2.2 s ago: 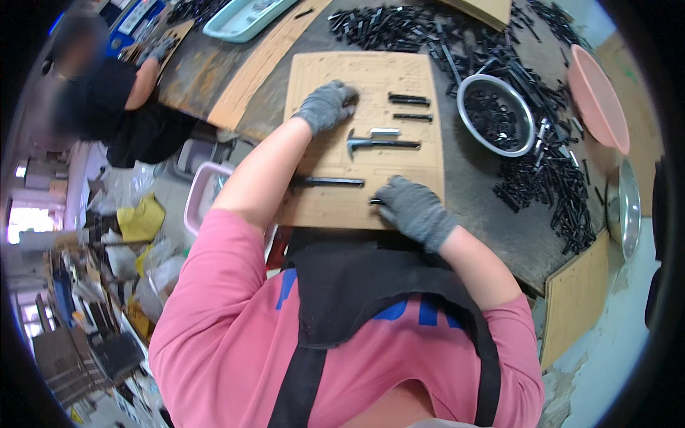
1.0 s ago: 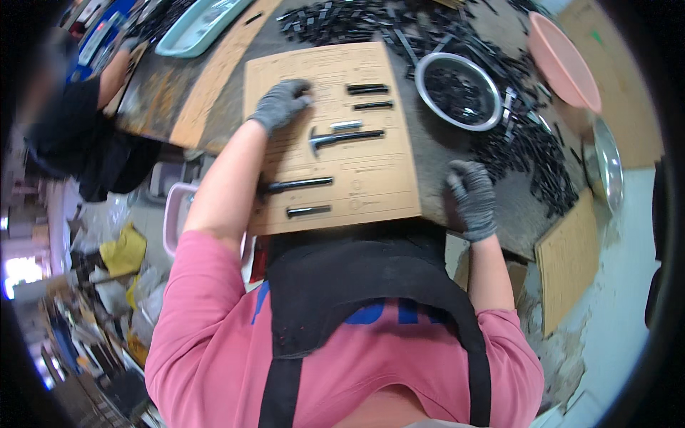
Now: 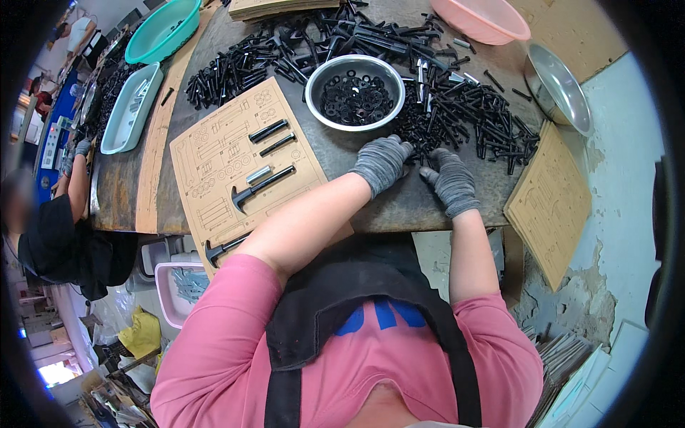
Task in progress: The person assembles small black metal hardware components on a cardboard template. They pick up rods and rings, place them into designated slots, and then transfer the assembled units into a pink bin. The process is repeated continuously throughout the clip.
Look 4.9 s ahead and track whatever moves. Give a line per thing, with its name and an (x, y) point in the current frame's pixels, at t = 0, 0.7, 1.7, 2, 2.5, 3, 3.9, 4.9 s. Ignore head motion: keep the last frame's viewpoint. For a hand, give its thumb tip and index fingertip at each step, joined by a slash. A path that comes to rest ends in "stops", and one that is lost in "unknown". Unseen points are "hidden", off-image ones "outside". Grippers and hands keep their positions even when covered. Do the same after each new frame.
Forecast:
bunch of small black screws: hidden (403, 162) (236, 151) (238, 150) (238, 150) (242, 146) (241, 147) (235, 150)
left hand: (403, 166)/(404, 151) (390, 171)/(394, 169) (225, 153)/(227, 140) (225, 151)/(227, 137) (237, 163)/(230, 148) (245, 155)/(239, 141) (247, 155)/(242, 142) (399, 166)/(407, 150)
right hand: (425, 172)/(433, 157) (411, 174)/(412, 165) (253, 140)/(250, 137) (245, 140)/(242, 138) (255, 139)/(252, 136) (252, 134)/(253, 133) (249, 134)/(248, 131) (417, 167)/(423, 155)

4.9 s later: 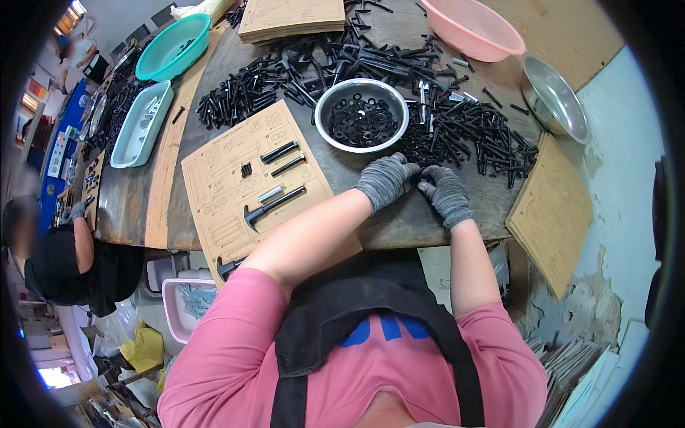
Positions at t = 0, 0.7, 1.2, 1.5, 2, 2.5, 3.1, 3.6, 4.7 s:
bunch of small black screws: hidden (413, 175) (412, 180) (337, 181) (217, 188) (203, 195) (221, 187) stops
left hand: (404, 185)/(411, 170) (397, 174)/(405, 170) (395, 180)/(400, 177) (282, 182)/(287, 172) (214, 187)/(222, 172) (201, 197)/(197, 185) (229, 193)/(223, 179) (230, 190)/(227, 178) (230, 112)/(220, 99)
right hand: (422, 186)/(426, 173) (419, 187)/(418, 179) (415, 193)/(415, 186) (396, 191)/(393, 184) (251, 174)/(249, 172) (220, 192)/(218, 189) (237, 178)/(238, 175) (233, 173)/(235, 172) (258, 89)/(241, 89)

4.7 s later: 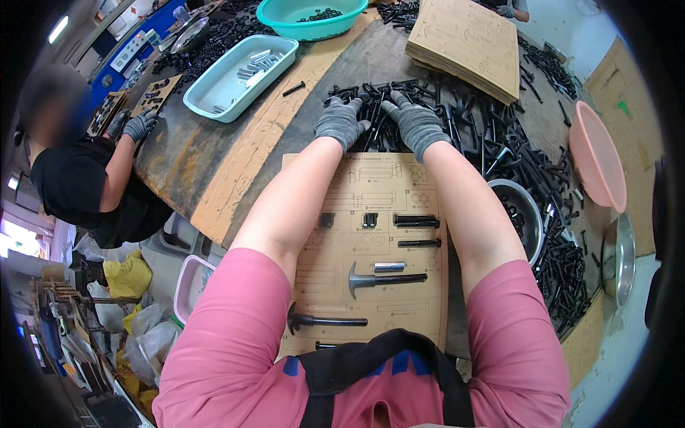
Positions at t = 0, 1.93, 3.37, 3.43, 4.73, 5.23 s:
pair of long black bolts: hidden (329, 178) (341, 196) (341, 197) stops
pair of long black bolts: hidden (366, 179) (374, 192) (374, 193) (376, 199) (376, 199)
left hand: (362, 124)/(355, 101) (320, 174)/(323, 164) (332, 201)/(340, 186) (332, 201)/(341, 186) (257, 311)/(251, 302) (252, 314)/(247, 309)
right hand: (406, 119)/(386, 106) (367, 186)/(369, 173) (378, 200)/(374, 186) (378, 200)/(375, 185) (393, 290)/(385, 274) (388, 295)/(383, 278)

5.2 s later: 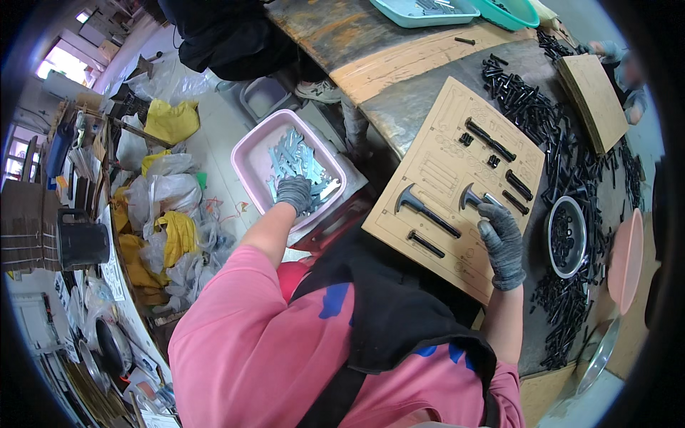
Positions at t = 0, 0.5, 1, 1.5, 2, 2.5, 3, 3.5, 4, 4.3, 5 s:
flat silver wrench: hidden (371, 139) (505, 168) (523, 165) (463, 103) (468, 107) (465, 105) (456, 115) stops
bunch of black washers: hidden hidden hidden hidden hidden hidden hidden (572, 206) (515, 118) (495, 103) (475, 110)
left hand: (308, 196)/(304, 189) (357, 151)/(359, 147) (470, 178)/(478, 174) (477, 169)/(483, 166) (448, 99)/(442, 90) (448, 111)/(438, 103) (444, 113)/(435, 104) (434, 100)/(433, 93) (512, 120)/(513, 116) (488, 96)/(486, 94) (469, 109)/(466, 102)
right hand: (480, 226)/(482, 211) (444, 206)/(444, 185) (516, 198)/(522, 181) (483, 216)/(502, 186) (544, 237)/(553, 217) (546, 233)/(548, 221) (548, 227)/(548, 223) (567, 206)/(566, 204) (513, 118)/(509, 116) (493, 107)/(491, 100) (480, 118)/(479, 110)

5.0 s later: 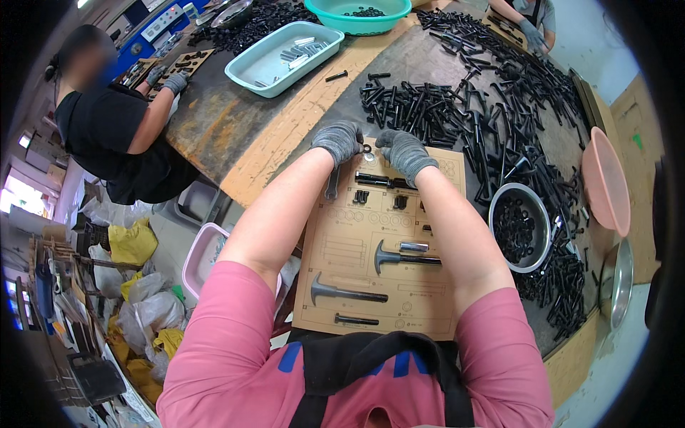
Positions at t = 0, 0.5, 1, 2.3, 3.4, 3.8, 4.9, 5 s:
left hand: (361, 152)/(358, 144) (359, 150)/(354, 144) (358, 157)/(359, 152) (437, 193)/(448, 196) (371, 161)/(355, 153) (337, 158)/(358, 152) (367, 171)/(357, 161) (373, 169)/(359, 156)
right hand: (379, 152)/(376, 144) (375, 156)/(373, 150) (374, 157)/(375, 152) (494, 178)/(492, 165) (465, 263)/(464, 249) (459, 273)/(458, 257) unknown

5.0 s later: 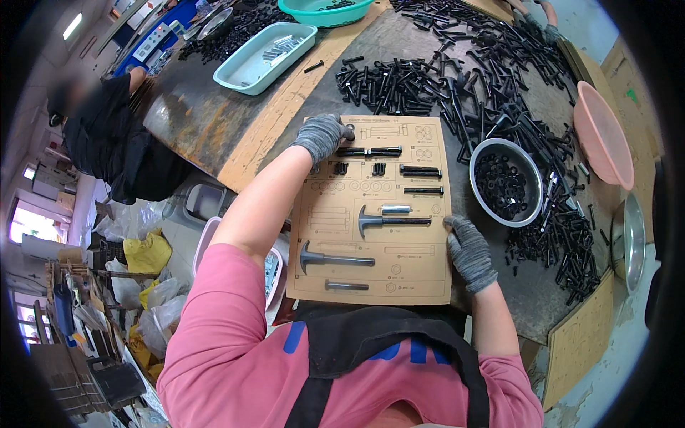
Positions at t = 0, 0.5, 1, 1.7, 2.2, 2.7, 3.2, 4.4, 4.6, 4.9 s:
printed cardboard template: (372, 205) (372, 205) (373, 206) (362, 206) (282, 199) (228, 176) (216, 163) stops
black hex bolt: (347, 286) (347, 286) (347, 286) (329, 286) (230, 258) (184, 224) (170, 204) stops
bunch of small black screws: (379, 169) (379, 169) (379, 169) (366, 172) (277, 164) (232, 147) (220, 139) stops
bunch of small black screws: (340, 168) (340, 168) (340, 168) (328, 170) (246, 165) (208, 148) (196, 133) stops
pair of long black bolts: (351, 152) (351, 152) (351, 152) (338, 154) (258, 151) (219, 136) (204, 122) stops
pair of long black bolts: (385, 152) (385, 152) (385, 152) (374, 153) (289, 148) (244, 134) (230, 127) stops
flat silver wrench: (314, 160) (314, 160) (314, 160) (302, 151) (234, 150) (203, 132) (201, 121) (201, 121) (201, 121) hidden
bunch of black washers: (349, 131) (345, 132) (345, 131) (334, 134) (261, 131) (225, 121) (220, 111) stops
left hand: (354, 144)/(340, 135) (325, 136)/(338, 127) (328, 140)/(331, 129) (284, 267)/(285, 260) (209, 231)/(213, 226) (206, 237)/(217, 226) (244, 265)/(256, 256) (352, 90)/(343, 86) (346, 85)/(338, 80) (348, 75)/(343, 66)
right hand: (452, 237)/(448, 221) (453, 236)/(448, 220) (453, 232)/(450, 216) (443, 229)/(435, 212) (362, 217)/(355, 203) (289, 189)/(287, 178) (294, 204)/(288, 193) (392, 205)/(389, 196) stops

